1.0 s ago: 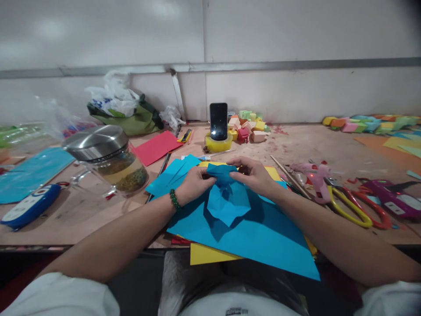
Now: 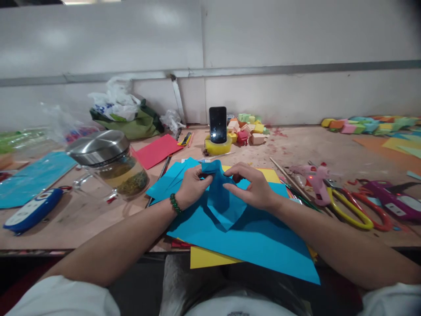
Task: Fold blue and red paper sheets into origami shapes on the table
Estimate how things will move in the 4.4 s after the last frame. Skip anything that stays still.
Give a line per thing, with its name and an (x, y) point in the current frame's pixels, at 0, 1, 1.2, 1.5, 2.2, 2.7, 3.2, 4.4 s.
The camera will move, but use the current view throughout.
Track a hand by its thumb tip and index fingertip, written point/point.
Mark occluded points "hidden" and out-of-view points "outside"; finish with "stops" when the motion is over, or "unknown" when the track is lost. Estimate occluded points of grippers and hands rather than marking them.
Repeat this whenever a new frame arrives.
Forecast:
left hand: (213, 175)/(217, 176) (217, 180)/(222, 169) (217, 180)/(223, 172) (215, 178)/(223, 173) (221, 194)/(230, 182) (219, 182)/(227, 180) (216, 180)/(224, 175) (218, 175)/(220, 174)
right hand: (226, 183)/(226, 179) (237, 184)/(226, 189) (238, 184)/(227, 187) (233, 189)/(226, 184) (228, 184)/(229, 186) (227, 182)/(231, 180) (239, 183)/(230, 189) (227, 178)/(225, 174)

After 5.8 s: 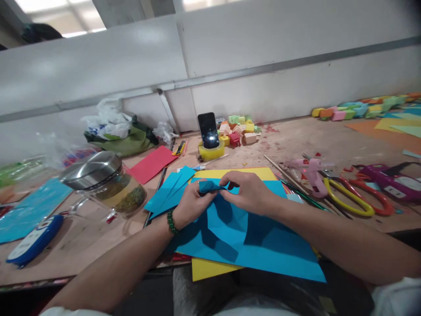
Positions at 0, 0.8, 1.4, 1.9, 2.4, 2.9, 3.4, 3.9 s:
blue origami paper: (225, 211) (224, 219) (225, 214) (226, 210) (234, 203) (229, 204) (223, 208) (220, 205)
left hand: (220, 191)/(217, 199) (220, 195)/(223, 197) (217, 194)/(219, 195) (213, 195)/(220, 182) (222, 196)/(223, 177) (218, 191)/(221, 188) (212, 192)/(217, 197) (212, 188)/(219, 192)
right hand: (225, 190)/(222, 190) (220, 190)/(224, 193) (223, 191)/(221, 193) (223, 189)/(222, 183) (223, 184)/(222, 166) (224, 185)/(220, 165) (220, 188)/(215, 179) (227, 189)/(222, 195)

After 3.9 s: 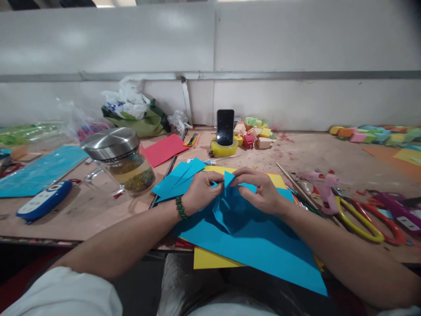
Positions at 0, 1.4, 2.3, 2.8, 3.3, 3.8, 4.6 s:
blue origami paper: (230, 201) (233, 191) (231, 192) (237, 184) (225, 203) (225, 204) (227, 201)
left hand: (223, 183)/(229, 188) (221, 181)/(228, 182) (221, 180)/(228, 181) (221, 179)/(229, 174) (221, 181)/(224, 187) (222, 185)/(229, 189) (222, 188)/(229, 191)
right hand: (240, 187)/(235, 191) (245, 183)/(241, 183) (233, 194)/(227, 184) (243, 167)/(242, 171) (234, 175)/(237, 168) (234, 181)/(232, 181) (241, 177)/(234, 176)

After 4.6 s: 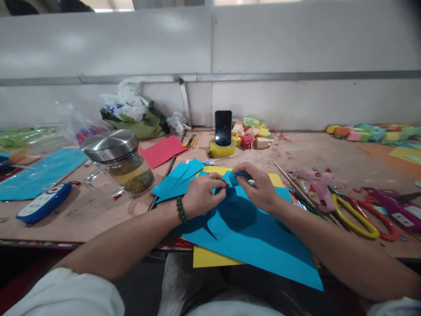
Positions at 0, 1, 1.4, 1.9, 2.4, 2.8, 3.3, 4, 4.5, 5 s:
blue origami paper: (226, 200) (225, 204) (224, 205) (223, 203) (229, 198) (227, 201) (230, 205) (231, 207) (232, 210) (229, 204)
left hand: (221, 188)/(227, 191) (220, 189)/(227, 191) (219, 186)/(225, 190) (219, 181)/(226, 181) (223, 185)/(231, 185) (227, 186)/(232, 185) (225, 184)/(232, 188) (223, 187)/(229, 187) (224, 188)/(229, 192) (227, 190)/(229, 194)
right hand: (239, 176)/(232, 175) (231, 181)/(227, 180) (233, 185)/(222, 184) (228, 187)/(223, 189) (233, 182)/(227, 181) (233, 183)/(234, 188) (232, 185)/(233, 187) (233, 186)/(233, 188) (232, 190)/(228, 183) (235, 188)/(225, 175)

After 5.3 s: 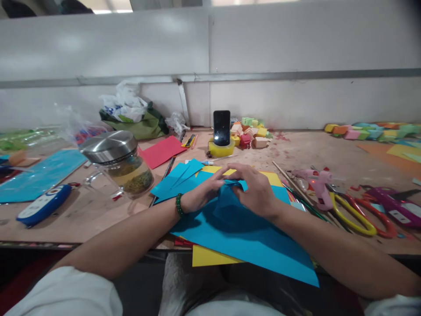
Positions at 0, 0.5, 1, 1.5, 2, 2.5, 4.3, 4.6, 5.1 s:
blue origami paper: (228, 198) (225, 199) (233, 181) (221, 176) (221, 171) (229, 169) (230, 176) (232, 176) (232, 194)
left hand: (227, 181)/(237, 170) (217, 164)/(236, 178) (227, 183)/(233, 171) (231, 187)/(230, 180) (220, 183)/(226, 180) (223, 183)/(227, 163) unknown
right hand: (237, 185)/(224, 167) (232, 181)/(229, 178) (233, 177)/(236, 169) (226, 180)/(228, 171) (224, 181)/(226, 176) (224, 178)/(228, 177) (223, 183)/(227, 178) (221, 186)/(220, 183) (233, 187)/(224, 179)

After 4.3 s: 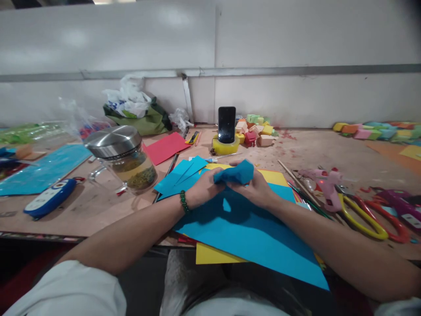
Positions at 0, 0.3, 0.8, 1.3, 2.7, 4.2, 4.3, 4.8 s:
blue origami paper: (236, 174) (237, 174) (237, 192) (239, 199) (234, 186) (233, 184) stops
right hand: (228, 181)/(232, 176) (226, 184)/(225, 181) (239, 186)/(229, 177) (234, 185)/(231, 189) (243, 185)/(233, 184) (236, 186)/(236, 181) (238, 185)/(237, 183) (232, 185)/(230, 175)

